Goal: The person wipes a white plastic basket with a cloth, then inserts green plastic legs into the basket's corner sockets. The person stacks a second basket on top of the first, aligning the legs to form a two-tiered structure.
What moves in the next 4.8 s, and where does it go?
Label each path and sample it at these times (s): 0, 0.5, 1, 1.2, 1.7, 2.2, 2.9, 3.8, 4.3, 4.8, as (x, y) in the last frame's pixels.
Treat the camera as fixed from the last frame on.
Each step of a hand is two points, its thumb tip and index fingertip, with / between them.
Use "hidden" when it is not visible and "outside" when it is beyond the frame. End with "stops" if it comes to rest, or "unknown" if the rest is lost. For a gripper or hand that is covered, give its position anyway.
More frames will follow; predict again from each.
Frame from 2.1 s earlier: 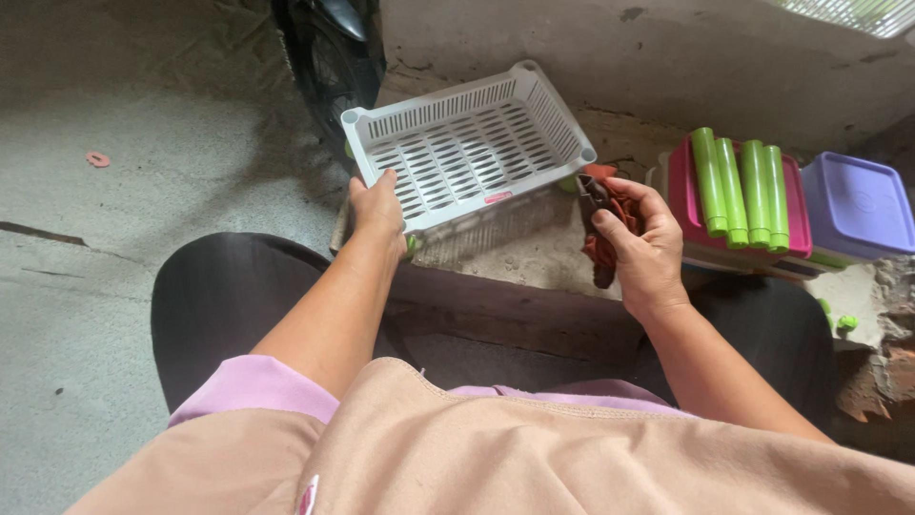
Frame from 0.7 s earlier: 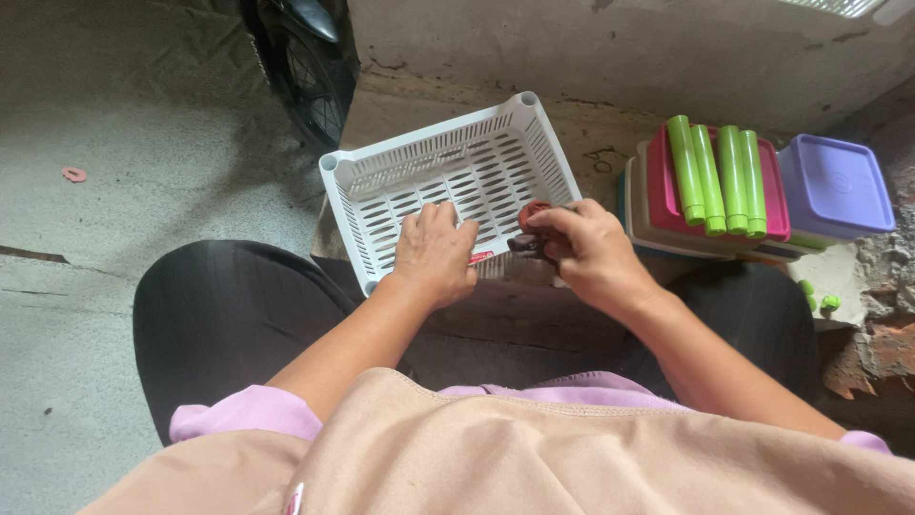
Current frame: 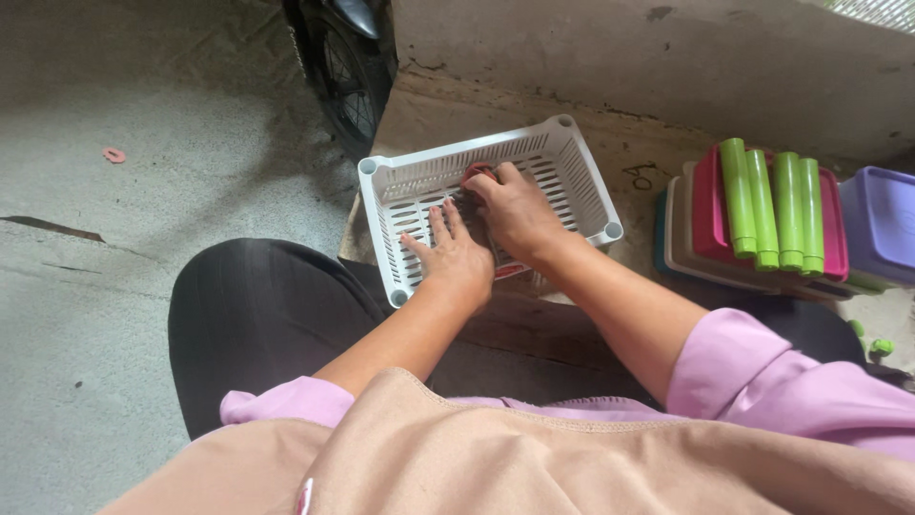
white plastic basket with red sticker: (486, 210) (496, 198) (522, 188) (537, 186) (536, 178) (535, 191) (534, 187) (500, 199) (488, 201) (478, 200)
red-brown cloth: (476, 186) (598, 180) (643, 258) (634, 253) (630, 251) (660, 267) (660, 267) (623, 261) (598, 267) (585, 203)
left hand: (467, 291)/(466, 241) (449, 272)/(491, 214) (471, 253)/(502, 200) (514, 270)/(537, 223) (518, 249)/(538, 231) (607, 275)/(610, 246) (608, 244)/(619, 239) (526, 303)/(543, 250) (542, 318)/(543, 266) (544, 311)/(548, 270)
right hand: (484, 214)/(471, 186) (605, 181)/(601, 152) (645, 286)/(645, 243) (613, 303)/(628, 236) (628, 308)/(626, 241) (592, 283)/(579, 235) (709, 200)/(744, 171) (623, 285)/(623, 266) (573, 273)/(582, 241) (575, 202)/(583, 180)

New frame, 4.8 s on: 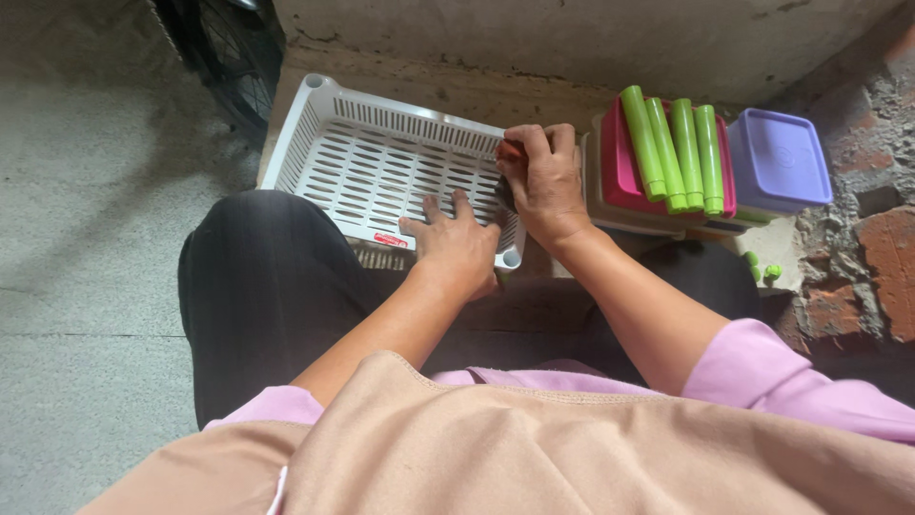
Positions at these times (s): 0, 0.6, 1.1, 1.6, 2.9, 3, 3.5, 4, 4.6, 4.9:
white plastic basket with red sticker: (393, 175) (396, 176) (393, 178) (395, 177) (402, 174) (400, 174) (406, 176) (409, 177) (410, 186) (410, 185)
red-brown cloth: (509, 164) (516, 152) (521, 234) (463, 163) (542, 217) (548, 220) (581, 234) stops
green plastic leg: (643, 143) (643, 143) (643, 143) (643, 143) (643, 143) (643, 143) (630, 136) (634, 127) (589, 102) (576, 110)
left hand: (487, 282)/(487, 239) (483, 261)/(488, 239) (476, 273)/(466, 201) (468, 258)/(461, 231) (476, 259)/(472, 226) (477, 261)/(472, 227) (478, 264)/(474, 245) (477, 265)/(481, 248) (479, 289)/(501, 214) (473, 285)/(501, 213)
right hand: (504, 165)/(508, 140) (521, 147)/(528, 122) (522, 224)/(525, 191) (475, 172)/(478, 146) (554, 228)/(543, 184) (548, 230)/(545, 162) (626, 133)/(648, 102) (618, 155)/(648, 124) (566, 107)/(590, 95) (554, 115)/(578, 106)

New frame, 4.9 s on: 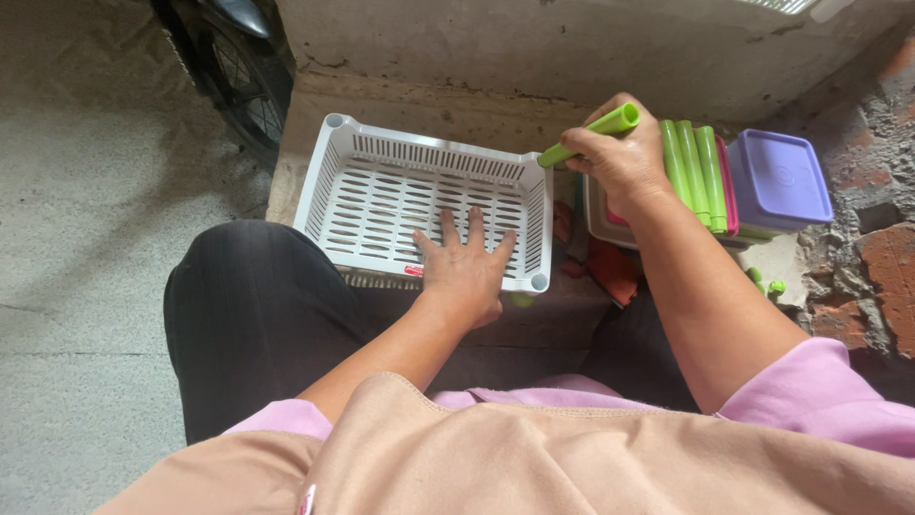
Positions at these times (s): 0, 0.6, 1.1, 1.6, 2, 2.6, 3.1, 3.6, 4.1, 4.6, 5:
white plastic basket with red sticker: (426, 207) (425, 210) (428, 208) (430, 217) (427, 218) (422, 220) (421, 216) (409, 196) (391, 193) (388, 187) (381, 183)
green plastic leg: (588, 136) (571, 124) (573, 123) (575, 127) (573, 126) (565, 123) (513, 77) stops
green plastic leg: (673, 164) (673, 164) (673, 164) (673, 164) (673, 164) (673, 164) (671, 169) (688, 156) (573, 230) (555, 231) (537, 222)
right hand: (564, 137)/(587, 128) (545, 141)/(563, 126) (543, 143)/(561, 130) (546, 112)/(590, 35) (531, 119)/(551, 120) (539, 87)/(551, 124) (663, 165)/(688, 143) (661, 165)/(674, 155) (548, 219)/(567, 213) (528, 228)/(548, 221) (510, 212)/(535, 221)

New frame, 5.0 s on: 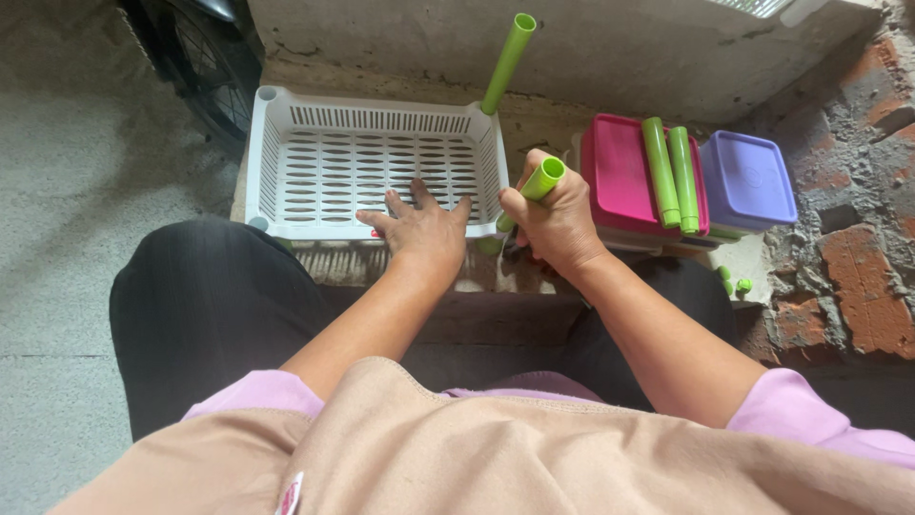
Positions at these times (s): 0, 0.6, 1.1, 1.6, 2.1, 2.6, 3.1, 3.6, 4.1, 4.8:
white plastic basket with red sticker: (376, 169) (378, 171) (378, 178) (375, 183) (385, 173) (412, 180) (392, 208) (419, 204) (419, 206) (427, 208)
green plastic leg: (661, 172) (661, 172) (661, 172) (648, 153) (641, 142) (610, 46) (304, 122) (284, 105) (261, 99) (264, 102)
left hand: (451, 230)/(464, 200) (452, 235)/(467, 202) (453, 230)/(468, 203) (455, 261)/(462, 204) (292, 187)/(260, 169) (295, 176)/(301, 190) (286, 196)/(250, 190) (318, 215)/(264, 146) (319, 221)/(275, 151) (313, 213)/(278, 147)
right hand: (502, 194)/(525, 202) (497, 195)/(516, 200) (498, 157)/(512, 168) (644, 167)/(623, 134) (646, 169)/(656, 122) (607, 35)/outside (328, 128)/(343, 95) (293, 116)/(304, 93) (274, 126)/(286, 99) (279, 147)/(280, 112)

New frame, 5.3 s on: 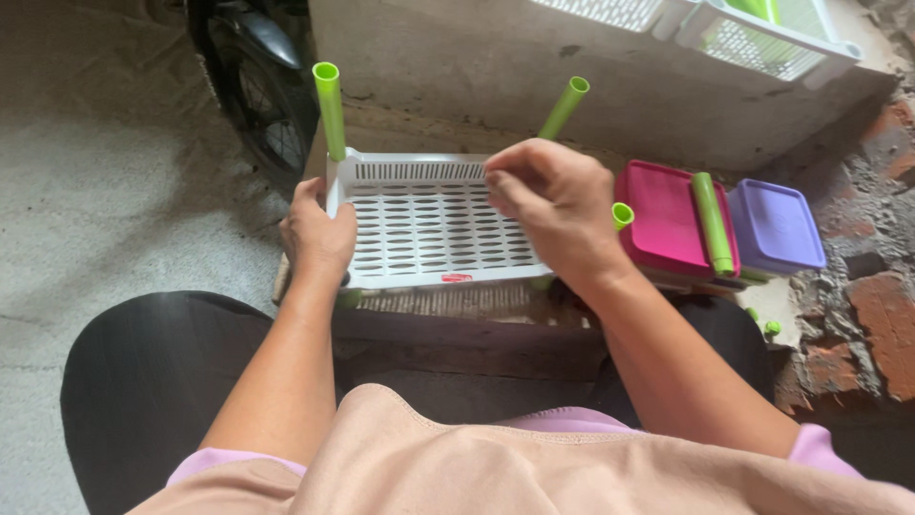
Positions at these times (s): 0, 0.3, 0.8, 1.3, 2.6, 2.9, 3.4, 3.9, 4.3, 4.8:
white plastic basket with red sticker: (440, 223) (442, 221) (438, 212) (436, 205) (444, 208) (450, 206) (451, 204) (465, 205) (459, 211) (452, 207)
green plastic leg: (712, 223) (702, 212) (690, 198) (666, 199) (368, 227) (336, 227) (332, 233) (346, 228) (347, 230) (336, 228)
left hand: (342, 205)/(323, 180) (344, 205)/(319, 180) (346, 211)/(316, 184) (346, 198)/(344, 195) (342, 185)/(349, 204) (342, 186)/(354, 209) (339, 195)/(351, 202) (362, 196)/(361, 207) (362, 202)/(364, 208) (355, 204)/(358, 202)
right hand: (492, 175)/(488, 167) (666, 158)/(663, 155) (671, 217)/(687, 192) (667, 218)/(678, 190) (352, 243)/(365, 219) (336, 254)/(335, 222) (316, 274)/(310, 228) (297, 208)/(341, 232) (298, 207)/(332, 228) (277, 239)/(281, 232)

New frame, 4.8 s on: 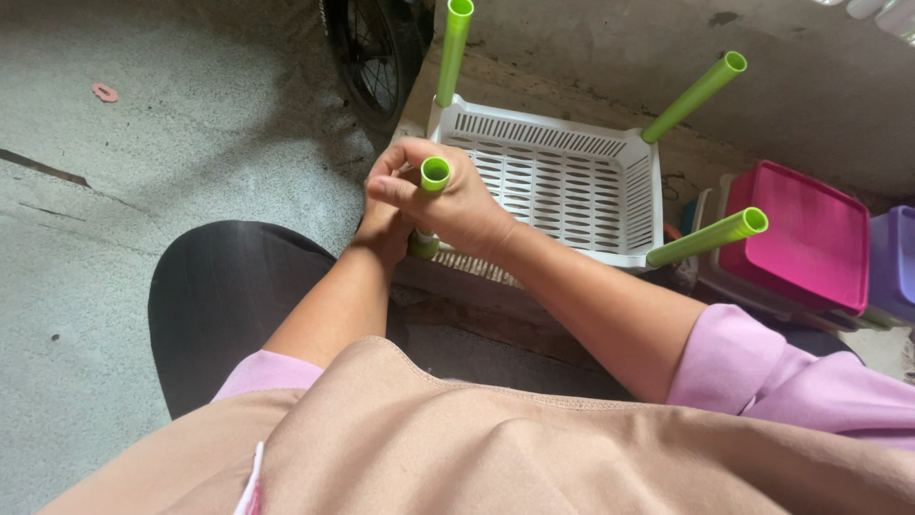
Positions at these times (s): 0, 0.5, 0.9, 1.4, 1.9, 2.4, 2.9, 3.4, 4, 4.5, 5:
white plastic basket with red sticker: (543, 186) (543, 196) (543, 183) (576, 182) stops
green plastic leg: (432, 187) (431, 192) (460, 144) stops
white plastic basket: outside outside outside outside outside outside outside (788, 47) (845, 75) (721, 91) (721, 115)
left hand: (438, 167)/(441, 166) (437, 167)/(432, 175) (435, 171)/(431, 163) (367, 87)/(363, 101) (590, 36)/outside outside outside outside/(529, 17) outside (600, 216)/(586, 161) (672, 314)/(688, 239)
right hand: (369, 190)/(373, 183) (379, 167)/(402, 158) (483, 263)/(508, 190) (665, 241)/(668, 226) (704, 236)/(721, 207) (699, 245)/(712, 219) (709, 245)/(724, 213) outside/(868, 177) (866, 165)/(831, 148) (804, 176)/(781, 159) (804, 178)/(785, 156)

